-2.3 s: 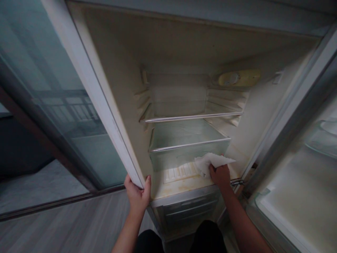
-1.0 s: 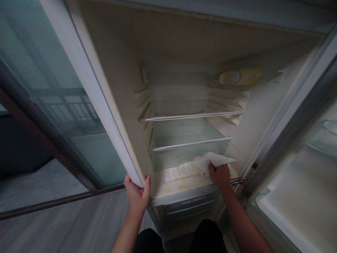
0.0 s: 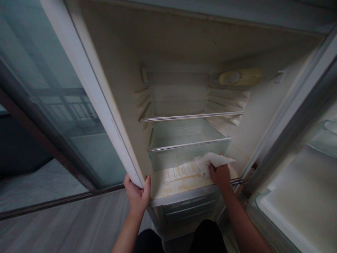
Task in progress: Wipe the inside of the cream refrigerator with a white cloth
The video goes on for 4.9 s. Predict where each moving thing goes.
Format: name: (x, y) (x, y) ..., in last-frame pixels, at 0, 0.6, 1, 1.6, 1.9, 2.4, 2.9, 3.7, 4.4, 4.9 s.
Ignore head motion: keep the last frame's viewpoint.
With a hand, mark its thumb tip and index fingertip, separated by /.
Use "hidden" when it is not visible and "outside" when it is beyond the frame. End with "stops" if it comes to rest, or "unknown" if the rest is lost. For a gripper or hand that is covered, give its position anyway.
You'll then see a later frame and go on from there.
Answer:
white cloth: (212, 160) (212, 160) (212, 161) (212, 161) (212, 161) (212, 161) (212, 160) (212, 160) (213, 162) (171, 175)
right hand: (210, 164)/(213, 159) (210, 165)/(213, 160) (210, 164)/(212, 159) (210, 165)/(213, 160) (210, 164)/(213, 159) (210, 165)/(212, 160) (210, 164)/(213, 160) (211, 164)/(212, 159) (213, 166)/(214, 168) (158, 190)/(157, 182)

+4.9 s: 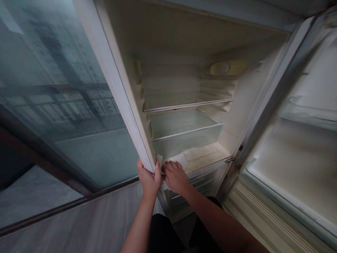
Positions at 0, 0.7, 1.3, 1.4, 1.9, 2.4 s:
white cloth: (174, 161) (221, 151) (216, 147) (215, 147) (179, 163) (185, 168)
left hand: (158, 164)/(143, 157) (159, 164)/(142, 155) (158, 164)/(142, 156) (158, 164)/(142, 155) (159, 163)/(142, 155) (165, 191)/(147, 171)
right hand: (165, 175)/(162, 169) (212, 154)/(214, 148) (210, 149)/(214, 145) (208, 148)/(213, 144) (165, 171)/(169, 161) (187, 179)/(182, 171)

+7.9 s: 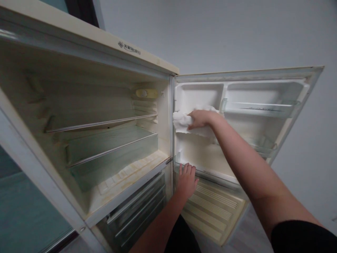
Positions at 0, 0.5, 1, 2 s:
right hand: (189, 131)/(188, 121) (177, 126)/(179, 119) (175, 126)/(181, 119) (180, 117)/(180, 116)

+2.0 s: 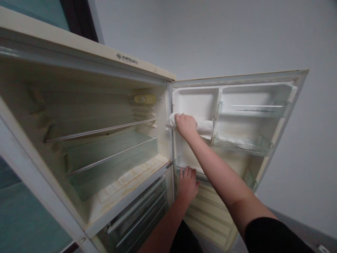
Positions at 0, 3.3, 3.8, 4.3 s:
white cloth: (192, 124) (193, 115) (192, 115) (245, 93)
right hand: (179, 121)/(178, 120) (197, 122)/(195, 120) (197, 121)/(196, 123) (231, 109)/(225, 100)

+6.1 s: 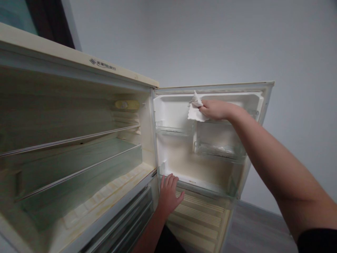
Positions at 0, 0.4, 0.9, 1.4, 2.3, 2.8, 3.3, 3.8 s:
white cloth: hidden (197, 108) (203, 110) (210, 109) (224, 108) (190, 112) (193, 109) (200, 102)

